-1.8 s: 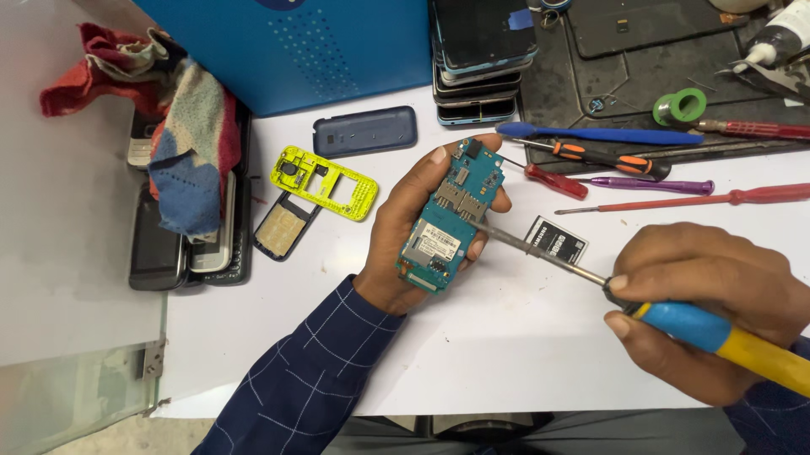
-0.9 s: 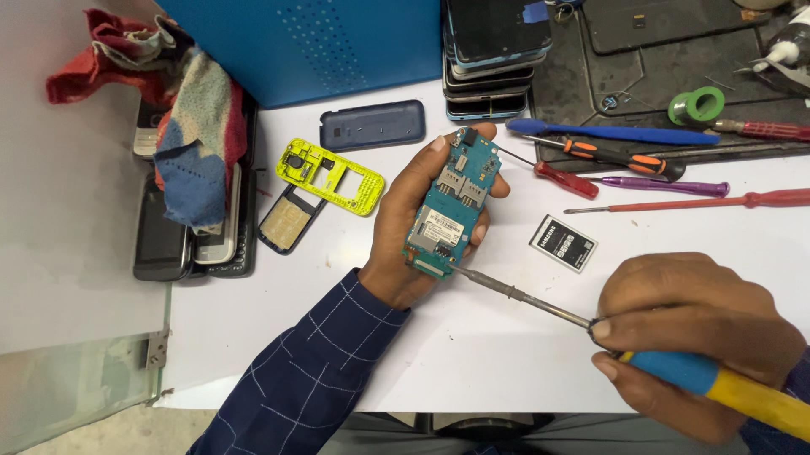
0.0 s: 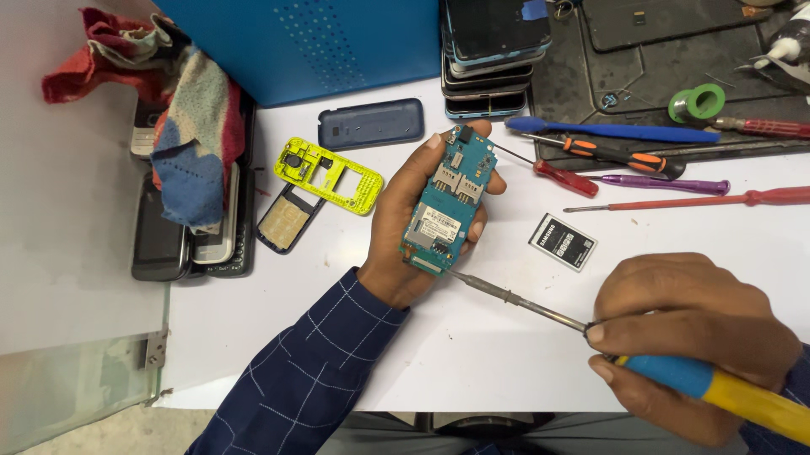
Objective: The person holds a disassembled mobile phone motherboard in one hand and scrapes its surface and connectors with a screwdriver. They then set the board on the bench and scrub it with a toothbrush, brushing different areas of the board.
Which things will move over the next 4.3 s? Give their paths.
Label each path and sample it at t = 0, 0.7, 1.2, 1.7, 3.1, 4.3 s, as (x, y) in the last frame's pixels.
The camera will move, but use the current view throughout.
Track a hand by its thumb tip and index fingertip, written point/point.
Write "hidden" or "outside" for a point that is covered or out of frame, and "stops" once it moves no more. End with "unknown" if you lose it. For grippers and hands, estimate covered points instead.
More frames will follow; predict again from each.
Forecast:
soldering iron with blue and yellow handle: (637, 359) (640, 357) (634, 356) (614, 349) (620, 354) (618, 355)
left hand: (431, 140)/(489, 127) (429, 140)/(488, 127) (428, 141)/(487, 127) (430, 142)/(484, 129) (414, 144)/(467, 124) (411, 144)/(464, 125)
right hand: (601, 366)/(601, 333) (603, 362)/(606, 331) (595, 364)/(598, 331) (583, 360)/(584, 328) (579, 355)/(582, 317) (580, 357)/(584, 319)

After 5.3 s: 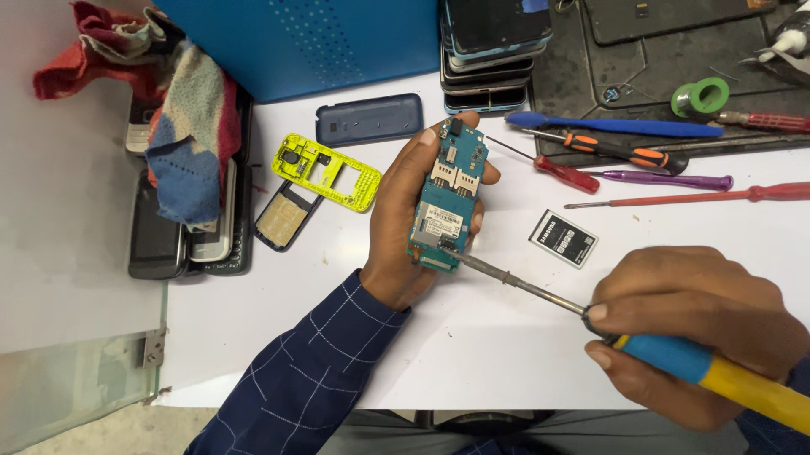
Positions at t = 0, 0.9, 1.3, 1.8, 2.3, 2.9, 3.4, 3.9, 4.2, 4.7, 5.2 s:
soldering iron with blue and yellow handle: (635, 344) (635, 340) (630, 344) (635, 343) (637, 343) (640, 346) (637, 346) (635, 347) (650, 350) (658, 356) (671, 361)
left hand: (423, 135)/(476, 117) (423, 137)/(475, 118) (423, 138)/(474, 119) (421, 137)/(473, 120) (422, 135)/(475, 118) (422, 136)/(475, 118) (423, 134)/(476, 115) (421, 131)/(475, 111) (419, 127)/(476, 108) (418, 121)/(476, 103) (416, 120)/(477, 101)
right hand: (592, 343)/(598, 305) (599, 344)/(603, 305) (594, 348)/(596, 311) (598, 343)/(601, 308) (599, 341)/(603, 309) (602, 344)/(606, 312) (598, 347)/(602, 312) (595, 349)/(599, 312) (607, 352)/(611, 310) (610, 354)/(616, 315) (622, 361)/(629, 320)

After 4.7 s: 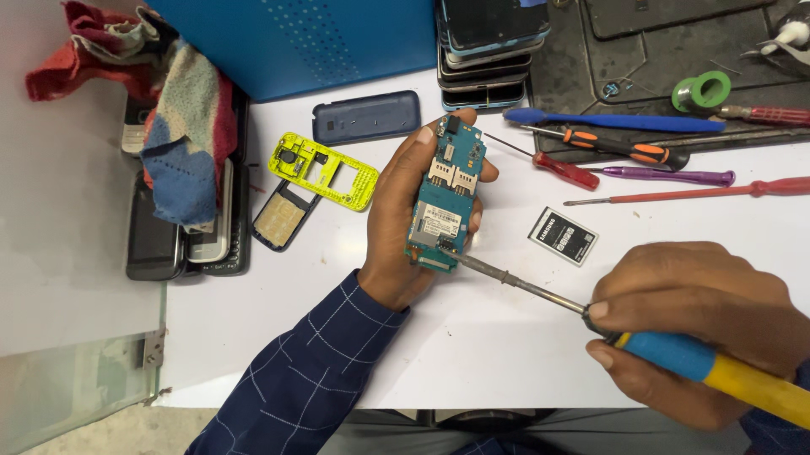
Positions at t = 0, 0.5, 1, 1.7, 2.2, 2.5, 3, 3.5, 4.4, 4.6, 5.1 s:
teal phone motherboard: (445, 192) (445, 191) (444, 191) (449, 185) (480, 217) (507, 217) (526, 342) (510, 367) (513, 347) stops
soldering iron with blue and yellow handle: (635, 343) (646, 346) (647, 348) (705, 358) (740, 378) outside outside (755, 445) (756, 446) (743, 454) outside
left hand: (420, 132)/(473, 113) (419, 130)/(474, 112) (416, 128)/(473, 107) (421, 115)/(489, 97) (464, 136)/(543, 121) (490, 150)/(538, 118) (509, 367)/(494, 284) (481, 401)/(465, 344) (490, 380)/(449, 312) stops
right hand: (595, 342)/(598, 306) (605, 348)/(609, 311) (604, 349)/(608, 311) (657, 364)/(667, 312) (692, 379)/(725, 332) (751, 270)/outside (775, 319)/(806, 283) (725, 439)/(746, 406) (713, 430)/(742, 413) (698, 440)/(728, 418) (687, 442)/(720, 416)

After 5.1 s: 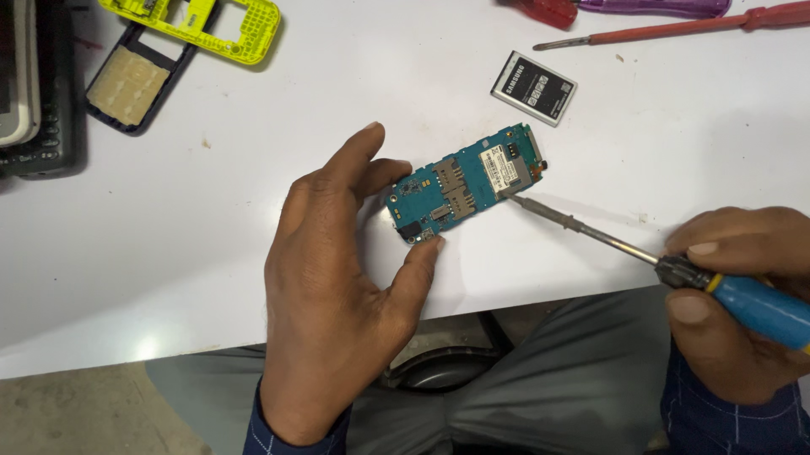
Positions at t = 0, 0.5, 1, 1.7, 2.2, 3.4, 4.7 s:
teal phone motherboard: (464, 183) (464, 186) (460, 189) (450, 184) (449, 185) (449, 185) (432, 147)
soldering iron with blue and yellow handle: (724, 288) (729, 281) (731, 277) (692, 272) (685, 274) (677, 277) (674, 129)
left hand: (436, 240)/(368, 132) (436, 240)/(366, 126) (442, 256)/(378, 136) (427, 249)/(360, 135) (430, 251)/(360, 136) (428, 251)/(358, 135) (409, 221)/(335, 107)
right hand: (667, 288)/(706, 249) (670, 284)/(707, 248) (678, 285)/(707, 248) (646, 283)/(673, 243) (638, 286)/(658, 237) (634, 284)/(654, 240) (618, 162)/(624, 114)

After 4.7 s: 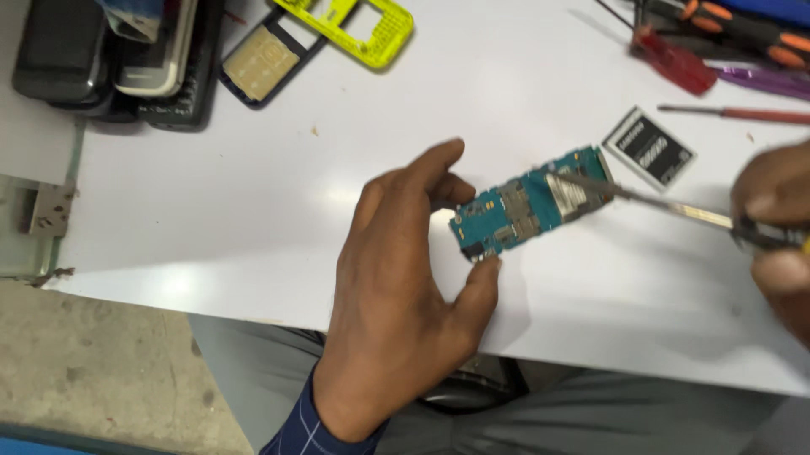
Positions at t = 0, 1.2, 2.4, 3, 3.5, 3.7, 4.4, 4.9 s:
teal phone motherboard: (532, 203) (544, 178) stops
soldering iron with blue and yellow handle: (787, 240) (769, 283) (763, 277) stops
left hand: (485, 264)/(451, 144) (498, 247)/(462, 124) stops
right hand: (710, 255)/(732, 209) (706, 291)/(721, 243) (704, 286)/(721, 235) (707, 286)/(722, 236) (703, 289)/(719, 237) (702, 287)/(717, 235) (702, 288)/(717, 237) (705, 282)/(722, 231)

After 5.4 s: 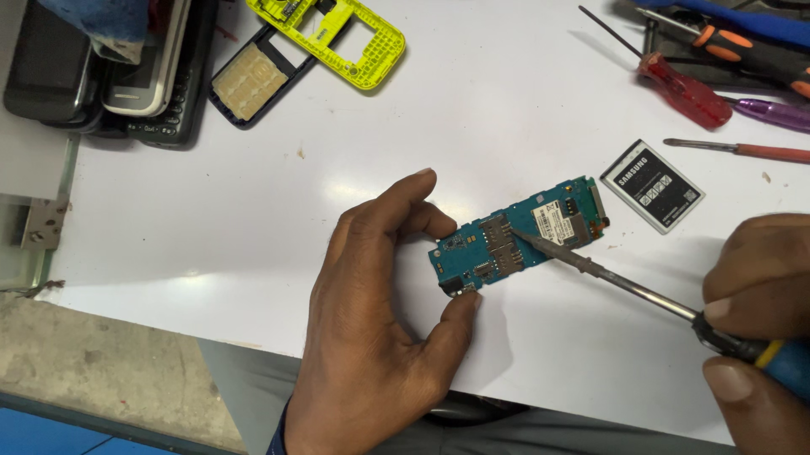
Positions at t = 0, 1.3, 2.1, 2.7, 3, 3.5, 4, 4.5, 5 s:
teal phone motherboard: (518, 238) (517, 237) (519, 236) (525, 238) (528, 249) (507, 169) (520, 140) stops
soldering iron with blue and yellow handle: (769, 355) (769, 356) (764, 347) (794, 317) outside (809, 242) outside (793, 218) (794, 227)
left hand: (466, 303)/(424, 174) (467, 302)/(424, 175) (468, 301)/(422, 173) (464, 299)/(428, 170) (463, 302)/(479, 145) (466, 214)/(504, 34) (481, 191)/(528, 21) (485, 191)/(535, 17) (486, 194)/(533, 16)
right hand: (705, 352)/(725, 301) (709, 358)/(727, 304) (700, 346)/(723, 292) (725, 319)/(754, 261) (756, 278)/outside (719, 215)/(747, 164) (770, 203)/(776, 176) (735, 202)/(735, 177) (729, 211)/(727, 184)

